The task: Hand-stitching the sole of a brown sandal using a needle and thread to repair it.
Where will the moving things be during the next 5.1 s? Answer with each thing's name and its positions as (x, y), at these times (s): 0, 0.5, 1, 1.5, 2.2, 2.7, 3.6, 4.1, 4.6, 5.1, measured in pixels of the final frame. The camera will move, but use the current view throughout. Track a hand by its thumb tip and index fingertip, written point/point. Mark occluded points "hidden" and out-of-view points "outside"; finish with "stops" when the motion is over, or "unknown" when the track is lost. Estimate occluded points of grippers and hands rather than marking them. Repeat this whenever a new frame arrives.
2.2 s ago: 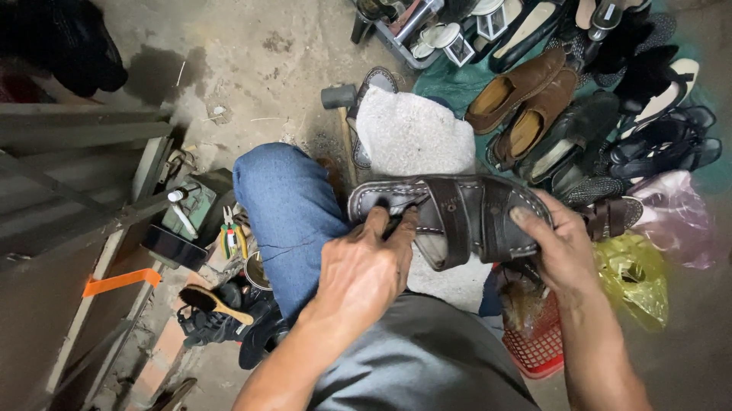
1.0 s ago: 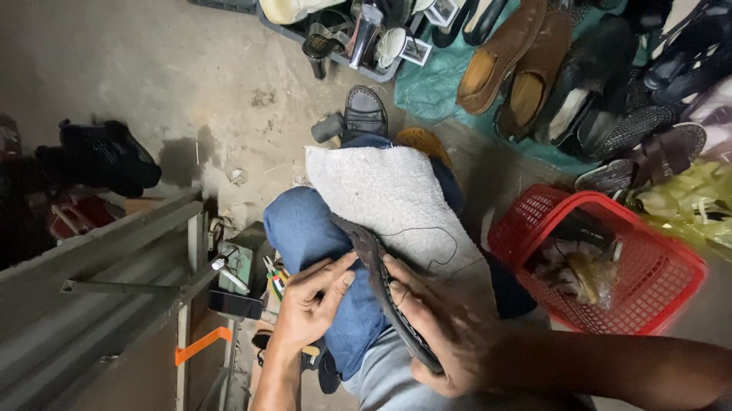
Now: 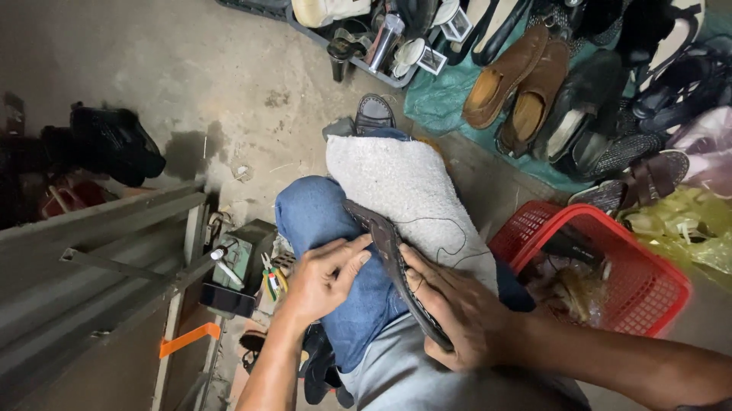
dark brown leather sandal: (395, 265) (389, 269) (373, 278) (376, 271) (380, 245) (376, 227) (368, 229) (387, 256) (384, 269) (388, 245)
stitching awl: (340, 269) (338, 266) (321, 275) (333, 263) (357, 242) (351, 237) (343, 243) (326, 267) (330, 258) (338, 244)
black thread: (448, 225) (448, 225) (448, 225) (397, 207) (405, 220) hidden hidden (356, 255) (353, 249) (334, 220)
left hand: (365, 258)/(366, 243) (364, 259)/(368, 242) (343, 274)/(347, 259) (358, 257)/(349, 257) (371, 246)/(357, 251) (369, 238)/(354, 244) (367, 235)/(344, 249) (335, 262)/(321, 274) (337, 253)/(329, 260) (339, 251)/(342, 268)
right hand: (427, 323)/(412, 276) (415, 332)/(402, 280) (391, 363)/(373, 298) (417, 209)/(410, 186) (423, 226)/(417, 225) (408, 221)/(394, 206) (361, 237)/(353, 226) (405, 221)/(415, 215) (346, 235)/(341, 227) (354, 203)/(351, 203)

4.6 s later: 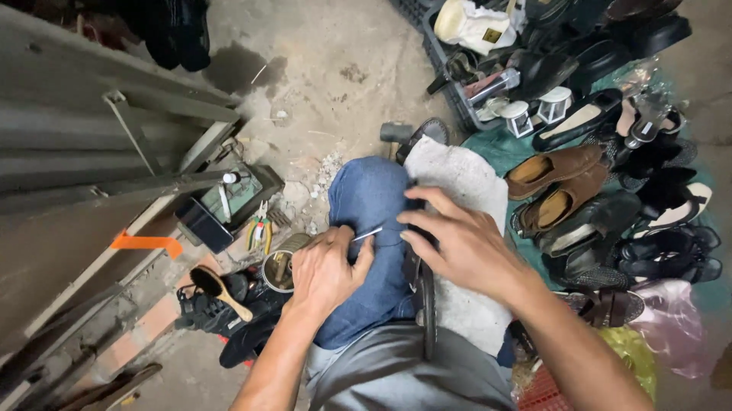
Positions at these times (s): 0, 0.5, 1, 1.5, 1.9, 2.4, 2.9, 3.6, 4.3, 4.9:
dark brown leather sandal: (423, 280) (432, 261) (433, 262) (432, 260) (434, 260) (434, 261) (436, 262) (435, 253) (433, 257) (453, 255)
stitching awl: (356, 241) (378, 234) (389, 235) (387, 234) (387, 233) (396, 239) (398, 238) (397, 239) (402, 235) (424, 241)
black thread: (387, 245) (402, 213) (405, 219) (406, 220) (404, 220) (404, 230) (408, 229) (345, 233) (336, 236) (342, 230)
left hand: (369, 241)/(350, 242) (379, 240)/(365, 256) (388, 243)/(378, 260) (385, 242)/(375, 260) (386, 241)/(376, 259) (395, 248)/(384, 263) (399, 238)/(403, 259) (420, 233)/(425, 239) (408, 237)/(408, 235) (413, 246)/(421, 228)
right hand: (410, 232)/(403, 222) (428, 209)/(418, 206) (417, 221)/(409, 216) (425, 212)/(425, 215) (419, 224)/(418, 216) (425, 211)/(425, 213) (426, 211)/(426, 216) (441, 244)/(452, 192) (462, 254)/(459, 247) (477, 295)/(481, 251)

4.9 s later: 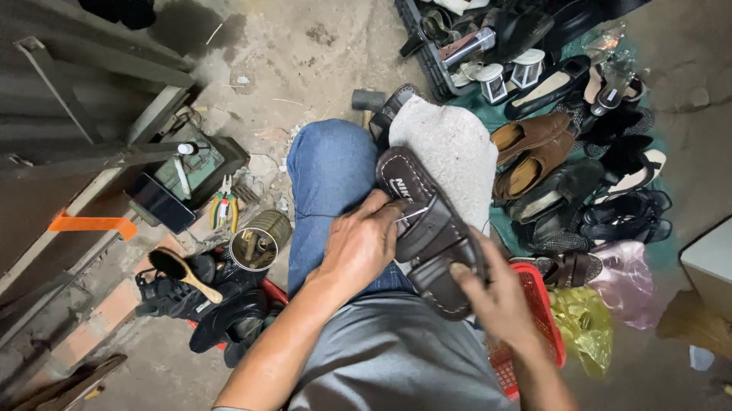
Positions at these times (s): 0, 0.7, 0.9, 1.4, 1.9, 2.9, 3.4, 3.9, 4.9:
dark brown leather sandal: (432, 232) (445, 234) (445, 231) (450, 230) (425, 236) (408, 250) (408, 250) (408, 250) (449, 226)
stitching awl: (403, 219) (423, 222) (425, 222) (422, 219) (380, 217) (359, 225) (349, 229) (353, 233) (366, 218)
black thread: (315, 216) (315, 216) (315, 216) (315, 216) hidden hidden hidden (421, 270) hidden
left hand: (391, 225)/(399, 206) (423, 223)/(408, 226) (415, 223)/(408, 222) (413, 216)/(407, 215) (395, 220)/(394, 216) (203, 249)/(196, 237) (356, 235)/(369, 218) (374, 228)/(378, 226) (394, 227)/(386, 182)
right hand: (457, 270)/(460, 226) (476, 268)/(476, 234) (475, 266)/(477, 229) (473, 266)/(481, 229) (443, 272)/(461, 224) (430, 215)/(403, 193) (456, 229)/(440, 229) (448, 279)/(462, 294) (471, 267)/(475, 212)

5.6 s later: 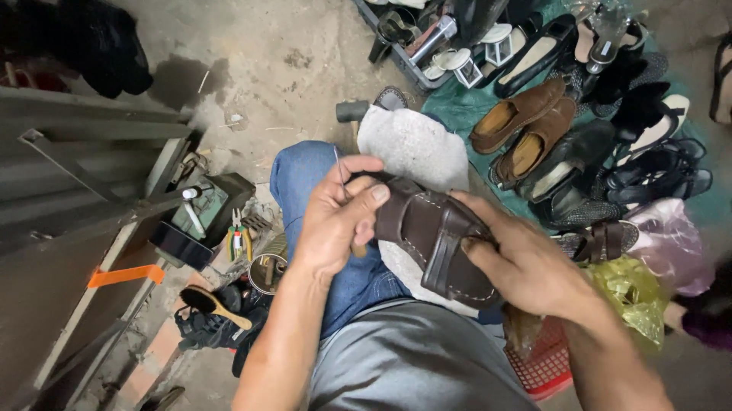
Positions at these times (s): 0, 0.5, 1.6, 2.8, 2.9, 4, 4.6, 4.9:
dark brown leather sandal: (426, 234) (420, 224) (421, 209) (442, 215) (441, 215) (401, 234) (401, 244) (400, 247)
stitching awl: (349, 200) (359, 207) hidden (406, 222) (405, 223) (317, 262) (330, 264) (341, 257)
left hand: (380, 193)/(377, 166) (393, 205)/(392, 184) (364, 270)/(374, 239) (411, 237)/(427, 222) (411, 239)/(427, 223) (341, 260)/(358, 234) (358, 261)/(370, 242) (364, 256)/(376, 250)
right hand: (477, 249)/(452, 198) (456, 244)/(432, 206) (414, 248)/(451, 189) (459, 238)/(479, 179) (461, 238)/(478, 180) (411, 277)/(420, 216) (416, 311)/(422, 246) (419, 317)/(420, 251)

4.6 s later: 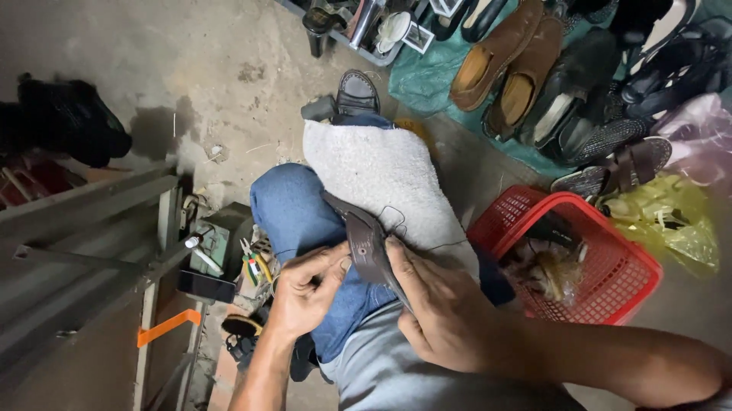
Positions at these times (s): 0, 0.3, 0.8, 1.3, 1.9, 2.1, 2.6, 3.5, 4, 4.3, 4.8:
dark brown leather sandal: (372, 245) (374, 247) (369, 267) (372, 253) (363, 258) (364, 259) (358, 248) (387, 261) (383, 244) (399, 235) (391, 231)
stitching awl: (318, 277) (332, 264) (328, 266) (338, 255) (333, 268) (300, 283) (305, 267) (309, 267) (322, 275) (325, 257) (358, 241)
black thread: (397, 217) (397, 217) (405, 213) (385, 227) (305, 235) (321, 236) (333, 239) (331, 238) (325, 224) (310, 228) (297, 230)
left hand: (347, 266)/(353, 244) (355, 257)/(367, 247) (343, 274)/(345, 262) (365, 252)/(341, 258) (360, 263)/(335, 275) (326, 279)/(299, 294) (322, 264)/(306, 284) (349, 264)/(321, 235) (343, 277)/(344, 287) (354, 250)/(346, 263) (349, 239)/(356, 242)
right hand: (407, 307)/(391, 243) (412, 312)/(394, 246) (441, 184)/(444, 165) (405, 238)/(392, 235) (384, 247)/(361, 220) (384, 248)/(365, 231) (404, 242)/(386, 247) (340, 231)/(347, 231) (384, 269)/(376, 200) (423, 249)/(450, 246) (433, 238)/(472, 250)

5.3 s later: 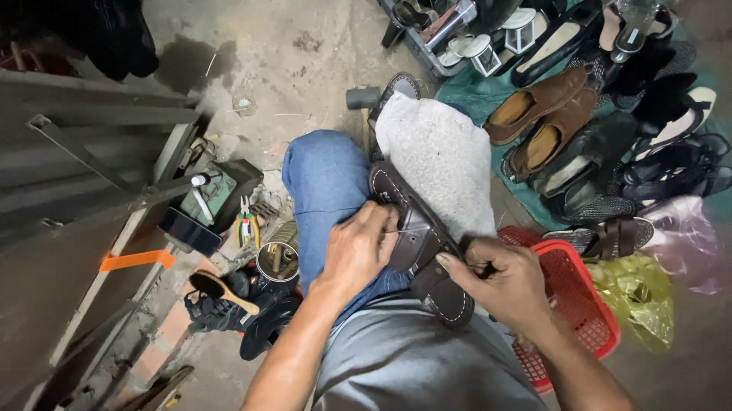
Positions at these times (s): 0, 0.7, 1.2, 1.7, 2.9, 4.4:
dark brown leather sandal: (422, 244) (417, 244) (417, 244) (417, 244) (411, 237) (428, 224)
stitching awl: (391, 232) (134, 307) (360, 257) (364, 249) hidden (374, 198)
black thread: (412, 231) (465, 223) (390, 251) (459, 245) hidden hidden
left hand: (390, 220)/(395, 222) (152, 296)/(148, 317) (378, 253)/(371, 211) (373, 249)/(390, 238) (332, 245)/(341, 216) (374, 207)/(379, 206)
right hand: (442, 259)/(477, 281) (558, 215)/(558, 218) (438, 233)/(435, 223) (506, 226)/(509, 257) (447, 281)/(436, 228) (486, 241)/(460, 208)

